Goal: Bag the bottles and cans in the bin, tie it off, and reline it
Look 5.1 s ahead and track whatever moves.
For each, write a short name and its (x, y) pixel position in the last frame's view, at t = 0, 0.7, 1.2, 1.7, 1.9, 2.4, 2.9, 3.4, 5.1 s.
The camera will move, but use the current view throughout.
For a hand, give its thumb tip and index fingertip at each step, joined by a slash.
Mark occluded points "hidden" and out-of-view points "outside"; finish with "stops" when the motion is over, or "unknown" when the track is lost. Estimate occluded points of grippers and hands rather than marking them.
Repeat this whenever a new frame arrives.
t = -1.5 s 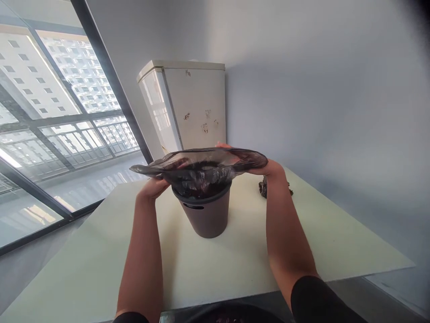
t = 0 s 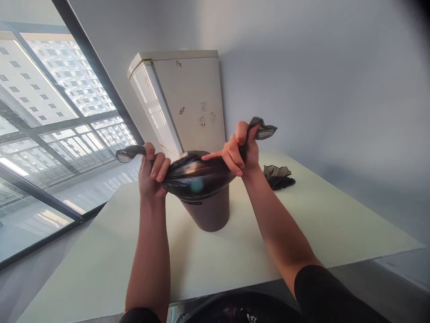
black trash bag of bottles and cans: (198, 176) (201, 175) (203, 181) (199, 176) (199, 179) (201, 178) (197, 179) (195, 176) (297, 104)
left hand: (149, 146)/(149, 162) (187, 152)/(193, 155) (204, 164)/(205, 165) (184, 150)/(185, 151) (183, 151)/(181, 147) (194, 159)/(200, 156) (185, 151)/(186, 170) (173, 157)/(172, 154) (171, 153)/(176, 149)
right hand: (257, 121)/(234, 144) (200, 145)/(206, 150) (194, 169)/(194, 175) (191, 162)/(193, 159) (189, 164)/(192, 149) (195, 155)/(208, 142) (184, 169)/(192, 165) (203, 157)/(214, 166) outside/(312, 100)

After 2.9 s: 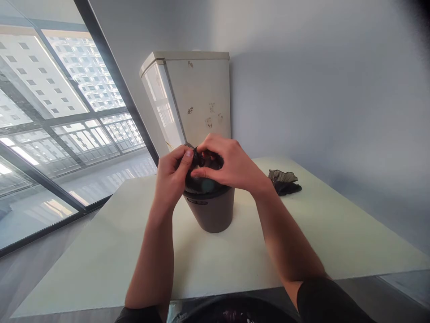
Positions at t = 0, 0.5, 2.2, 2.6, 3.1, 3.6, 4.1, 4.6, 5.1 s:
black trash bag of bottles and cans: (205, 178) (203, 175) (321, 107) (255, 163) (252, 181) (251, 171) stops
empty black bin liner: (284, 182) (284, 182) (284, 182) (284, 182) (284, 182) (280, 195) (226, 149) (189, 150) (181, 150)
left hand: (197, 149)/(195, 168) (181, 155)/(180, 152) (181, 150)/(186, 147) (181, 154)/(185, 152) (188, 160)/(186, 159) (190, 160)/(186, 161) (217, 167)/(208, 156) (153, 149)/(155, 150) (145, 156)/(144, 149)
right hand: (194, 167)/(202, 164) (212, 156)/(222, 166) outside/(331, 105) (326, 113)/(317, 129) (275, 158)/(279, 160) (295, 204)/(294, 198) (241, 160)/(249, 165) (255, 128)/(261, 131) (276, 111)/(283, 122)

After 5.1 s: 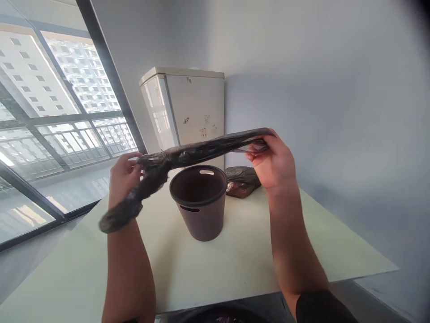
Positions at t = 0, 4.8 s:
empty black bin liner: (178, 160) (187, 199)
left hand: (142, 163)/(141, 156) (185, 175)/(184, 170)

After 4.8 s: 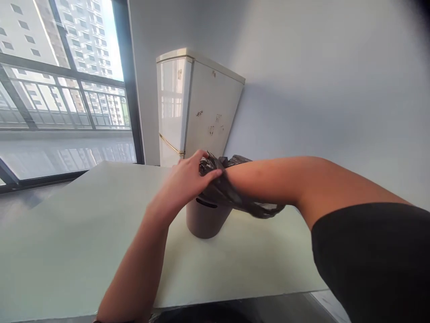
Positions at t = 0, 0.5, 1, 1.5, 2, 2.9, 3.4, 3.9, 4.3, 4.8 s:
empty black bin liner: (232, 193) (212, 187) (228, 195) (224, 201) (213, 197) (215, 187) (210, 195) (214, 199) (213, 203) (219, 206)
left hand: (217, 167)/(211, 162) (168, 179)/(174, 176) unknown

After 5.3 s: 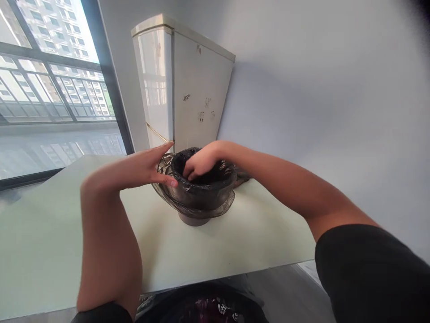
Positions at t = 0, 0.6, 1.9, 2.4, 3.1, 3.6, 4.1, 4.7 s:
black trash bag of bottles and cans: (241, 178) (241, 178) (260, 175) (264, 175) (247, 207) (223, 227) (233, 220) (210, 218)
empty black bin liner: (200, 187) (203, 182) (194, 169) (184, 163) (204, 155) (226, 153) (246, 155) (243, 156)
brown plastic waste bin: (198, 196) (198, 196) (192, 184) (182, 177) (203, 169) (224, 164) (245, 163) (243, 164)
left hand: (178, 182)/(173, 144) (187, 177)/(195, 173) (173, 167)/(171, 168) (164, 159)/(169, 161) (195, 153)/(198, 155) (218, 149)/(221, 150) (232, 160)/(230, 159) (201, 188)/(199, 189)

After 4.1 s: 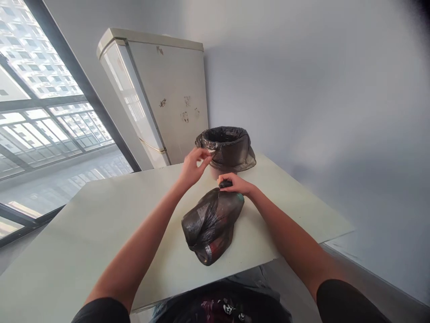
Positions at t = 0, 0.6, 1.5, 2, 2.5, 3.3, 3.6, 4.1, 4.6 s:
black trash bag of bottles and cans: (212, 223) (192, 224) (188, 214) (191, 196) (191, 192) (193, 194) (187, 191) (188, 195) (188, 195)
left hand: (211, 157)/(211, 156) (186, 192)/(188, 194) (169, 202)/(173, 202) (177, 199)/(177, 189) (177, 196)/(181, 192) (172, 198)/(176, 198) (156, 195)/(162, 192) (165, 186)/(167, 185) (158, 192)/(156, 181)
right hand: (220, 191)/(224, 188) (206, 180)/(205, 173) (196, 215)/(192, 181) (199, 199)/(201, 174) (203, 203)/(202, 175) (211, 185)/(210, 185) (221, 176)/(222, 180) (214, 181)/(218, 183) (221, 181)/(221, 182)

